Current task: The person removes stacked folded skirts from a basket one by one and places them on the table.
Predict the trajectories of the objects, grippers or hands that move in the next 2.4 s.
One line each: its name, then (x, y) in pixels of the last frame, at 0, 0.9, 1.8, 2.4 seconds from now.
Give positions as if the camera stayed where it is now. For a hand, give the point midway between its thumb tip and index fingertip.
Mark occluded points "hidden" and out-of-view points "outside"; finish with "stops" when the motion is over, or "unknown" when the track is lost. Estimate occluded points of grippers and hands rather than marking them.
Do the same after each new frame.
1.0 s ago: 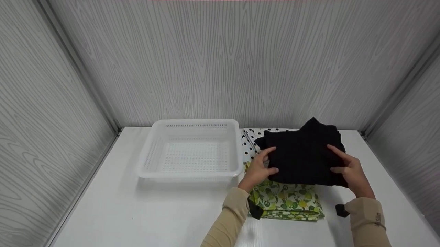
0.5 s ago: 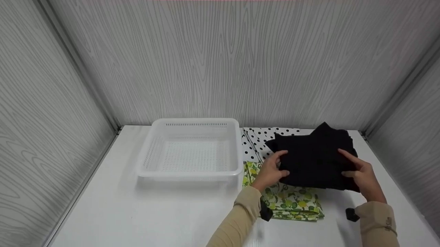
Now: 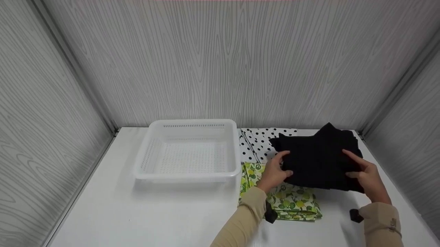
black folded skirt: (319, 160) (332, 164) (344, 171) (340, 171)
left hand: (289, 158) (301, 164) (321, 180) (317, 189)
right hand: (342, 158) (355, 161) (365, 167) (366, 170)

